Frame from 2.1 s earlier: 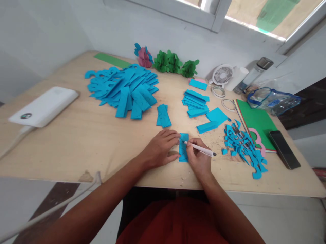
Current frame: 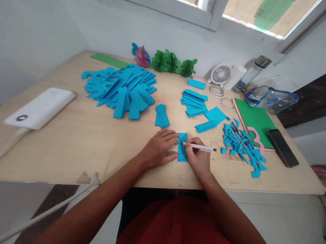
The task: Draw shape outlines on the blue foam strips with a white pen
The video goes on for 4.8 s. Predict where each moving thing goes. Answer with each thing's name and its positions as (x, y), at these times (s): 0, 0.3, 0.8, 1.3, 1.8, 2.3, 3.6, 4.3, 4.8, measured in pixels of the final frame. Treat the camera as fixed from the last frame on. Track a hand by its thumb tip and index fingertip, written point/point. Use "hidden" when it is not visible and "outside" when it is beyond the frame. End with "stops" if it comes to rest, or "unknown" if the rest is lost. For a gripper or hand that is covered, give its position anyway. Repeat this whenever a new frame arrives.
white pen: (200, 147) (201, 147) (198, 147) (198, 147) (200, 147) (200, 147) (197, 164) (194, 165) (195, 166)
right hand: (187, 144)/(186, 146) (188, 144)/(187, 146) (186, 144)/(184, 146) (185, 145)/(184, 146) (187, 144)/(186, 145) (188, 144)/(187, 145) (188, 155)/(183, 148) stops

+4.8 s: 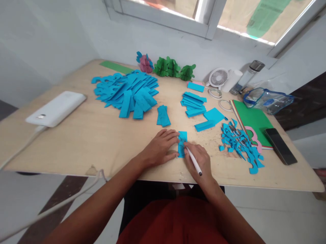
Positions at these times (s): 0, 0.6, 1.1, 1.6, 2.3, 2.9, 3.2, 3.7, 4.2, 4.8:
white pen: (194, 161) (200, 149) (197, 150) (197, 150) (197, 152) (199, 154) stops
right hand: (186, 151)/(181, 145) (187, 146)/(186, 146) (185, 147)/(184, 148) (185, 148)/(183, 148) (187, 148)/(185, 149) (188, 150)/(186, 150) (189, 149)/(186, 151) (188, 150)/(187, 150) (189, 150)/(187, 152) (189, 151)/(187, 153)

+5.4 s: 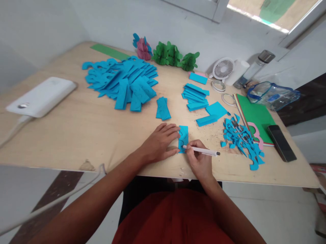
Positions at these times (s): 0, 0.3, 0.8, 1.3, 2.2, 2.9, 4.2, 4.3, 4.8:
white pen: (201, 150) (200, 151) (199, 151) (202, 151) (201, 149) (213, 148) (202, 151) (202, 152) (207, 152)
blue scalloped template: (181, 139) (181, 139) (181, 139) (181, 139) (181, 139) (182, 139) (184, 143) (185, 143) (194, 142)
left hand: (177, 150)/(180, 138) (177, 150)/(181, 138) (177, 150)/(181, 138) (177, 150)/(180, 138) (178, 150)/(180, 138) (177, 150)/(180, 138) (177, 144)/(178, 144) (179, 145)/(180, 145) (177, 143)/(178, 137)
right hand: (188, 147)/(187, 149) (186, 147)/(185, 149) (186, 147)/(185, 149) (189, 147)/(187, 149) (189, 144)/(187, 145) (201, 141)/(198, 139) (194, 145)/(192, 137) (191, 147)/(191, 138) (198, 144)/(197, 139)

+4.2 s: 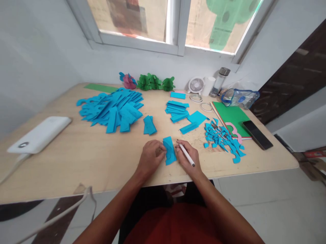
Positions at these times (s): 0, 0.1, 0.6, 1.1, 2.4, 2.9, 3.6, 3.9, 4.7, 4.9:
white pen: (186, 154) (186, 155) (190, 154) (190, 154) (190, 151) (190, 152) (189, 153) (190, 152) (197, 152) (197, 152)
blue scalloped template: (170, 150) (170, 150) (177, 147) (178, 148) (178, 147) (178, 148) (178, 147) (178, 147) (184, 143) (183, 144)
blue rectangular strip: (170, 151) (170, 151) (169, 150) (170, 149) (167, 147) (168, 148) (150, 125) (146, 120) (144, 122) (144, 122)
blue rectangular strip: (189, 128) (189, 128) (189, 128) (189, 128) (189, 128) (189, 128) (189, 128) (189, 128) (187, 129) (175, 138)
small stack of blue strips: (149, 125) (149, 125) (149, 125) (149, 125) (149, 125) (149, 125) (147, 120) (142, 120) (139, 123) (139, 123)
left hand: (163, 152)/(164, 152) (165, 152)/(166, 153) (164, 151)/(164, 146) (168, 158)/(169, 149) (165, 144)/(166, 137) (162, 142)/(165, 137) (156, 133)/(157, 129) (146, 131)/(152, 128) (176, 133)/(178, 133) (166, 144)/(168, 145)
right hand: (178, 150)/(175, 143) (175, 152)/(174, 144) (181, 148)/(180, 144) (181, 148)/(181, 143) (182, 148)/(181, 143) (181, 147)/(181, 143) (181, 147)/(180, 143) (181, 147)/(181, 143) (187, 144)/(188, 139) (187, 143)/(188, 139)

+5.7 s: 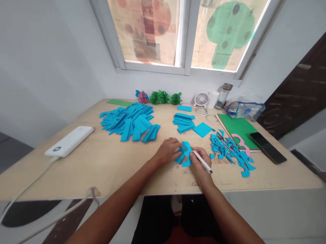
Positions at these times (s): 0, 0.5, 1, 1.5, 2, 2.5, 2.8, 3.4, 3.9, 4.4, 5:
white pen: (202, 161) (203, 152) (194, 152) (191, 155) stops
blue scalloped template: (187, 153) (189, 147) (182, 150) (182, 151) stops
blue rectangular strip: (181, 156) (182, 154) (181, 152) (180, 151) stops
left hand: (180, 153)/(182, 150) (182, 149)/(182, 144) (176, 147)/(178, 145) (174, 148)/(177, 144) (174, 149)/(179, 144) (176, 148)/(179, 147) (175, 153)/(179, 152) (174, 156)/(180, 152) (174, 156)/(180, 153) (173, 157)/(180, 154) (175, 155)/(179, 154)
right hand: (191, 153)/(192, 149) (191, 146)/(192, 144) (186, 148)/(185, 146) stops

